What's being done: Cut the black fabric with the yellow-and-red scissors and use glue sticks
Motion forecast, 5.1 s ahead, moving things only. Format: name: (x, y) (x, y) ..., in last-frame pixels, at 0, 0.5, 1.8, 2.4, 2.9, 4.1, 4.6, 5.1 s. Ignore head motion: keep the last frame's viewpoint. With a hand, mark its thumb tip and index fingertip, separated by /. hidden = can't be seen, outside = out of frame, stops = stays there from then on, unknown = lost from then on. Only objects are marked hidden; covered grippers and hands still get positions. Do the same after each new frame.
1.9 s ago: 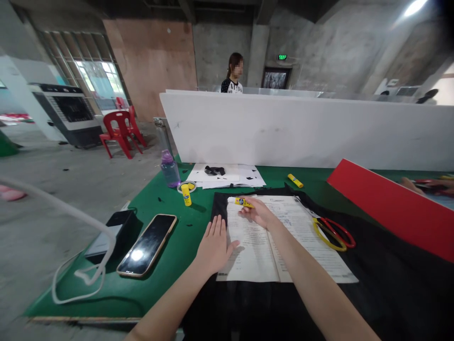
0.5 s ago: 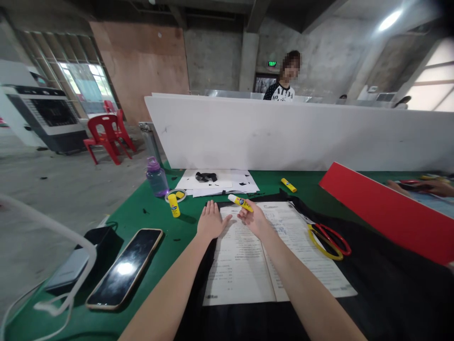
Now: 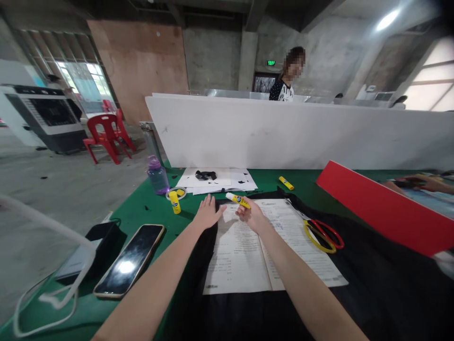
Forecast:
uncapped yellow glue stick: (238, 201) (239, 202) (278, 220) (277, 216) (277, 216) (276, 217) (270, 205) (270, 205)
black fabric: (319, 305) (319, 305) (319, 305) (319, 305) (319, 305) (319, 305) (319, 305) (293, 295)
left hand: (225, 206)/(213, 198) (234, 248)/(221, 228) (235, 251)/(223, 228) (236, 246)/(225, 225) (236, 247)/(225, 227) (227, 212)/(219, 202) stops
right hand: (244, 196)/(244, 202) (246, 198)/(244, 202) (277, 224)/(284, 210) (272, 221)/(279, 213) (272, 221)/(278, 214) (276, 226)/(280, 214) (286, 194)/(283, 185) (274, 194)/(274, 195)

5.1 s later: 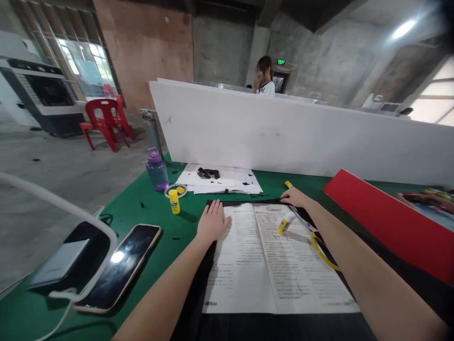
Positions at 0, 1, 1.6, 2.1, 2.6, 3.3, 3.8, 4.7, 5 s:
yellow-and-red scissors: (316, 240) (316, 240) (316, 240) (309, 225) (308, 224) (308, 226) stops
black fabric: (305, 324) (293, 305) (298, 303) (306, 311) (306, 311) (299, 304) (298, 296) (301, 300) (302, 300)
left hand: (229, 217)/(222, 204) (230, 207)/(223, 196) (229, 206)/(223, 195) (230, 217)/(230, 207) (215, 300)/(218, 272) (231, 194)/(232, 193) (234, 189)/(235, 191) (240, 193)/(237, 197) (241, 194)/(237, 196)
right hand: (281, 200)/(280, 201) (276, 191)/(276, 192) (279, 191)/(278, 185) (314, 227)/(314, 224) (318, 238)/(322, 233) stops

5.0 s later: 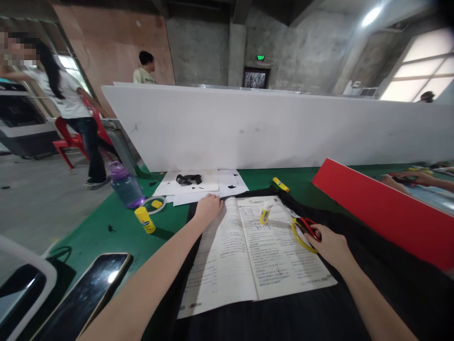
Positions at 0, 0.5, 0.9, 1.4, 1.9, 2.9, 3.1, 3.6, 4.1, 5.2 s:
yellow-and-red scissors: (299, 224) (299, 225) (299, 225) (298, 225) (299, 225) (298, 225) (299, 225) (299, 225) (299, 225) (343, 211)
black fabric: (298, 313) (302, 325) (302, 325) (299, 319) (297, 313) (296, 316) (296, 316) (296, 316) (299, 317) outside
left hand: (223, 200)/(220, 202) (231, 239)/(232, 227) (205, 316)/(215, 288) (197, 216)/(199, 210) (203, 203)/(209, 201) (193, 210)/(197, 204) (190, 209)/(190, 207) (190, 208)/(190, 209) (200, 215)/(201, 213) unknown
right hand: (307, 234)/(310, 230) (307, 234)/(310, 232) (308, 233)/(313, 232) (306, 233)/(310, 230) (306, 232)/(310, 229) (306, 233)/(309, 229) (307, 233)/(309, 229) (306, 233)/(309, 229) (306, 233)/(308, 228) (334, 227)/(343, 215)

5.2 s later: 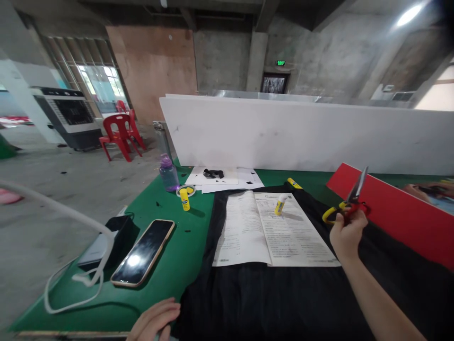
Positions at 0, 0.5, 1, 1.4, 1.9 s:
yellow-and-red scissors: (350, 204) (345, 186) (238, 279) (216, 293) (193, 302)
right hand: (339, 215)/(349, 207) (331, 203)/(344, 189) (246, 320)/(245, 275) outside/(216, 290) (194, 337)/(190, 303)

